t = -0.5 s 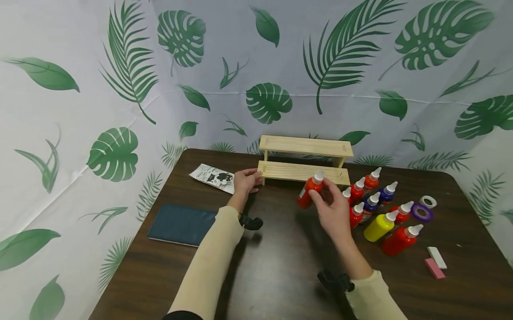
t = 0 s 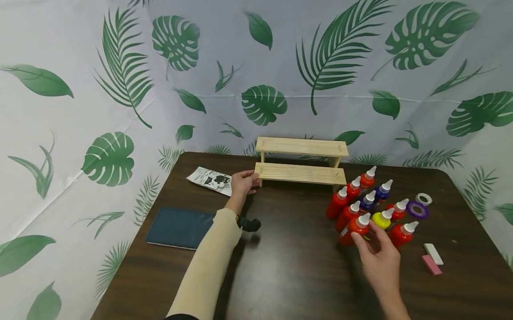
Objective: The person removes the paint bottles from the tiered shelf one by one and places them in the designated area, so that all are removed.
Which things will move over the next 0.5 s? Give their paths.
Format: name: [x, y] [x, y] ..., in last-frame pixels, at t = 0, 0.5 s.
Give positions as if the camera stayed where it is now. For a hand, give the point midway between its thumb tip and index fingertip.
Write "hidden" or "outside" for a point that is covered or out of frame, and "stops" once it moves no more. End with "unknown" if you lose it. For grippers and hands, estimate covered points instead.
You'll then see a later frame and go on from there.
red paint bottle with white nozzle: [354, 229] [363, 236]
right hand: [361, 225] [371, 230]

